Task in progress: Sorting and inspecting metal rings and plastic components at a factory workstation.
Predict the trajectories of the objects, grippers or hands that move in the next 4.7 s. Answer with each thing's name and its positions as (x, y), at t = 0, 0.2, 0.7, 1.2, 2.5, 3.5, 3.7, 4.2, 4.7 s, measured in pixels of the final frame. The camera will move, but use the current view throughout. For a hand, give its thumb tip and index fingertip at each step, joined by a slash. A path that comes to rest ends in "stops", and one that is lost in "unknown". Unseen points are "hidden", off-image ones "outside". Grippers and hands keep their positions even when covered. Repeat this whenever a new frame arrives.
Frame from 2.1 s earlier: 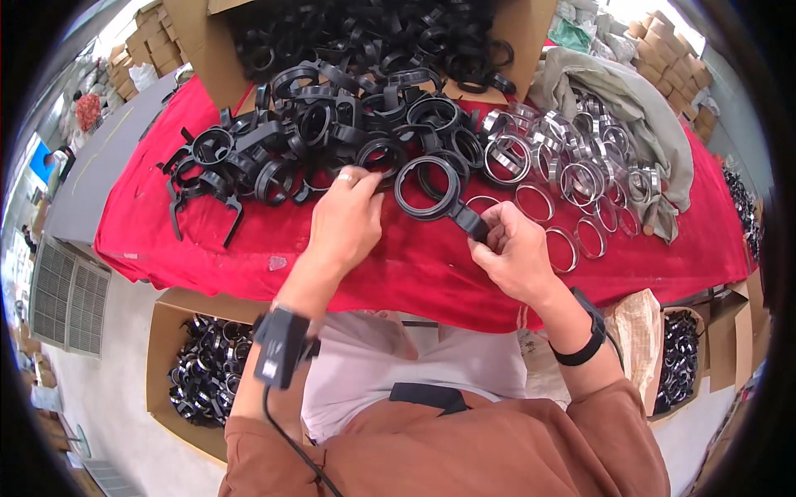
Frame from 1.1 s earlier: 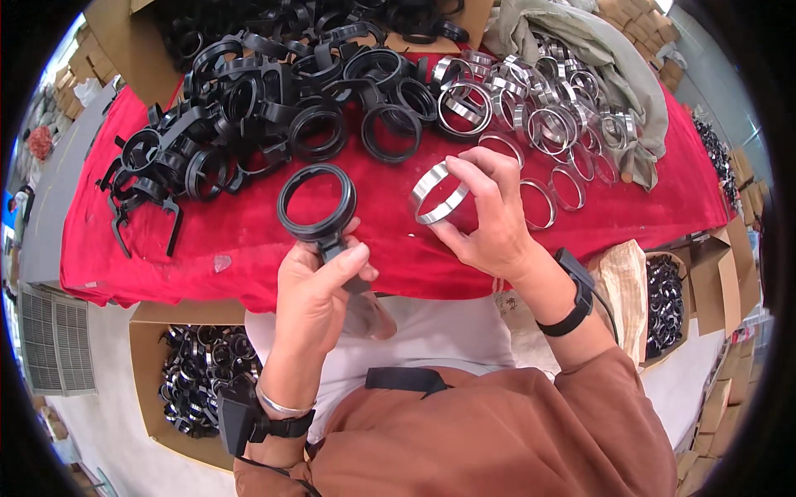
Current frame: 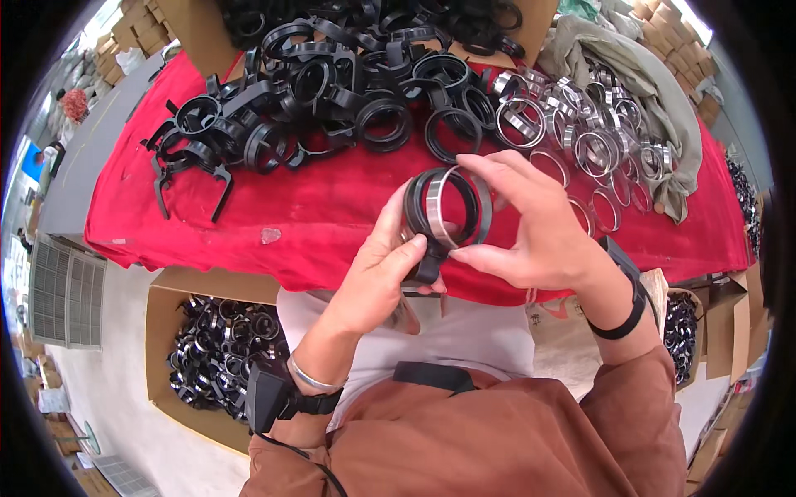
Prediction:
black plastic ring holder: (433, 214) (433, 212) (437, 227) (388, 243) (132, 166) (126, 171) stops
shiny metal ring: (459, 207) (449, 207) (445, 221) (400, 232) (136, 162) (128, 165) stops
black plastic ring holder: hidden hidden hidden hidden hidden (172, 115) (166, 119) (166, 119) (141, 122)
left hand: (422, 234)/(420, 185) (419, 236)/(415, 177) (414, 222)/(423, 201) (376, 242)/(389, 221) (144, 176)/(122, 176) (198, 117)/(192, 118) (232, 104)/(223, 88) (165, 134)/(156, 113) (156, 139)/(149, 143)
right hand: (473, 250)/(470, 158) (462, 246)/(458, 158) (454, 241)/(458, 174) (441, 209)/(426, 213) (432, 242)/(419, 215) (430, 245)/(419, 216) (427, 242)/(412, 215) unknown

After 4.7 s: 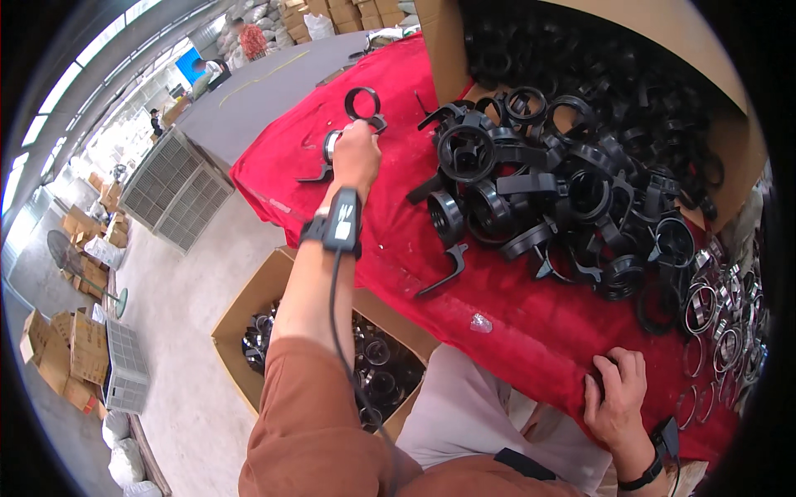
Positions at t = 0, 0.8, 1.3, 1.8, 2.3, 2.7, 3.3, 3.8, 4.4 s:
black plastic ring holder: (363, 107) (616, 426) (571, 447) (552, 447) (553, 446) (561, 442) (563, 440) (568, 441) (573, 439)
black plastic ring holder: (444, 217) (444, 217) (444, 217) (444, 217) (444, 217) (444, 217) (438, 188) (437, 170) (438, 172)
left hand: (374, 134)/(364, 134) (522, 470)/(520, 465) (529, 483)/(546, 456) (533, 480)/(546, 460) (525, 482)/(542, 455) (452, 291)/(417, 237) (528, 249)/(458, 164) (508, 231)/(451, 162) (531, 468)/(551, 437)
right hand: (592, 383)/(602, 359) (636, 404)/(610, 400) (586, 442)/(579, 435) (559, 449)/(562, 438) (569, 444)/(563, 434) (572, 441)/(570, 428) (570, 441)/(570, 429) (576, 441)/(575, 429) (586, 436)/(581, 429)

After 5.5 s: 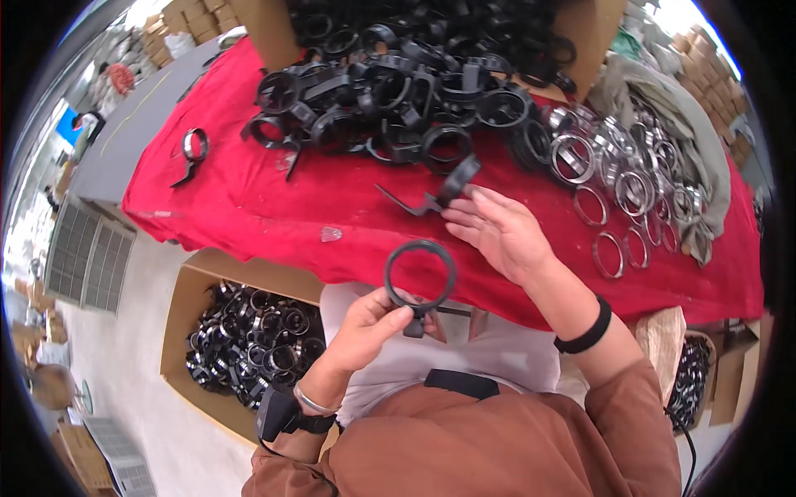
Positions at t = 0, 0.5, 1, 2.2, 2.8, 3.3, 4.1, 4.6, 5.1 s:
black plastic ring holder: (419, 278) (397, 259) (453, 275) (508, 229) (508, 255) (510, 250) (468, 286) (221, 178) (224, 131)
shiny metal ring: (608, 255) (608, 255) (606, 252) (542, 272) (538, 258) (520, 250) (477, 280) (221, 173) (224, 125)
left hand: (409, 312)/(421, 305) (367, 287)/(384, 278) (414, 300)/(424, 294) (516, 270)/(507, 249) (468, 236)/(489, 221) (479, 241)/(490, 218) (450, 276)/(467, 279) (242, 202)/(223, 189) (230, 139)/(205, 129)
right hand: (478, 191)/(459, 190) (531, 267)/(536, 251) (589, 261)/(626, 235) (536, 307)/(565, 251) (535, 296)/(558, 222) (516, 289)/(537, 218) (509, 281)/(499, 275) (505, 283)/(487, 274) (509, 309)/(498, 294)

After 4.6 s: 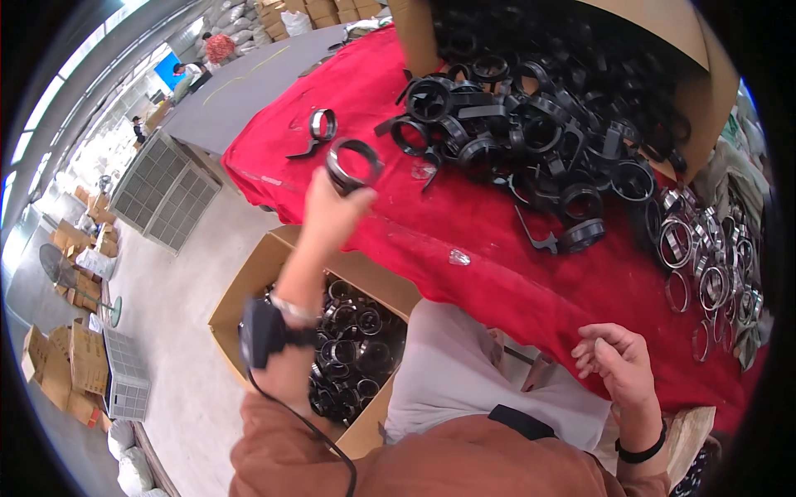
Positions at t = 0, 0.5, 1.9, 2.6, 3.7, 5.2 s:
black plastic ring holder: (353, 166) (352, 119) hidden (426, 137) stops
shiny metal ring: (354, 162) (354, 113) hidden (429, 136) stops
black plastic ring holder: (409, 134) (409, 134) (460, 187) (610, 289) (622, 283) (617, 281)
shiny metal ring: (700, 340) (700, 340) (705, 334) (674, 347) (627, 335) (633, 308)
left hand: (369, 196)/(351, 177) (360, 129)/(334, 111) (400, 243)/(428, 212) (598, 323)/(595, 305) (626, 302)/(620, 304) (615, 280)/(619, 287)
right hand: (596, 344)/(581, 331) (591, 368)/(583, 352) (684, 347)/(721, 320) (654, 362)/(693, 343) (612, 371)/(665, 319) (651, 328)/(649, 302)

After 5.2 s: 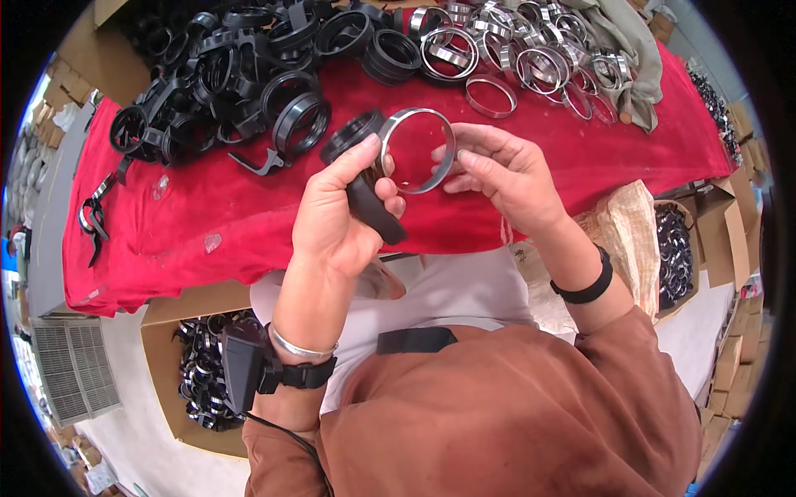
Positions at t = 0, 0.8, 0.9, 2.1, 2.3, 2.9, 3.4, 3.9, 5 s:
black plastic ring holder: (354, 140) (350, 127) (352, 128) (342, 153) (358, 184) (319, 196) (80, 250) (83, 201) hidden
shiny metal ring: (417, 150) (392, 173) (393, 174) (330, 148) (324, 188) (287, 204) (112, 225) hidden hidden
left hand: (362, 139)/(377, 142) (391, 163)/(385, 169) (389, 163)/(384, 170) (326, 150)/(379, 161) (369, 182)/(362, 182) (333, 204)/(330, 210) (143, 236)/(132, 243) (121, 194)/(107, 184) (300, 152)/(306, 157)
right hand: (465, 154)/(445, 129) (452, 190)/(450, 123) (451, 191)/(443, 118) (384, 189)/(377, 109) (392, 173)/(380, 118) (377, 84)/(376, 155) (372, 149)/(360, 159) (410, 208)/(406, 198) (471, 111)/(511, 82)

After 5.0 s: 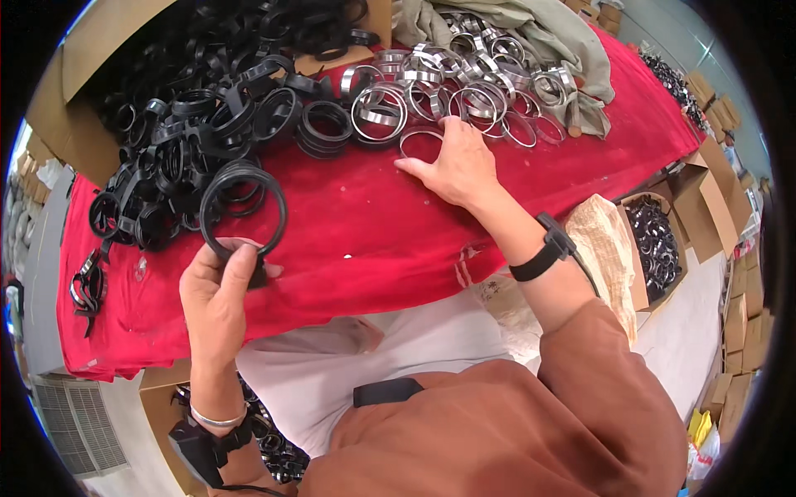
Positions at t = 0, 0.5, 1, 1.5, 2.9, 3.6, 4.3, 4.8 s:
black plastic ring holder: (243, 212) (262, 220) (276, 231) (294, 254) (300, 319) (110, 320) (90, 275) (84, 279)
shiny metal ring: (423, 148) (428, 167) (417, 198) (405, 201) (291, 320) (108, 316) (88, 272) (82, 276)
black plastic ring holder: (276, 116) (276, 116) (276, 116) (276, 116) (276, 116) (276, 116) (276, 116) (329, 100)
left hand: (245, 246)/(253, 247) (244, 247)/(277, 246) (258, 252)/(290, 250) (254, 262)/(287, 237) (322, 299)/(322, 296) (145, 314)/(135, 317) (125, 287)/(113, 272) (291, 244)/(284, 223)
right hand: (409, 166)/(447, 127) (424, 199)/(441, 129) (448, 221)/(411, 165) (409, 222)/(406, 162) (308, 191)/(341, 239) (289, 243)/(282, 251) (343, 181)/(356, 158) (335, 84)/(340, 100)

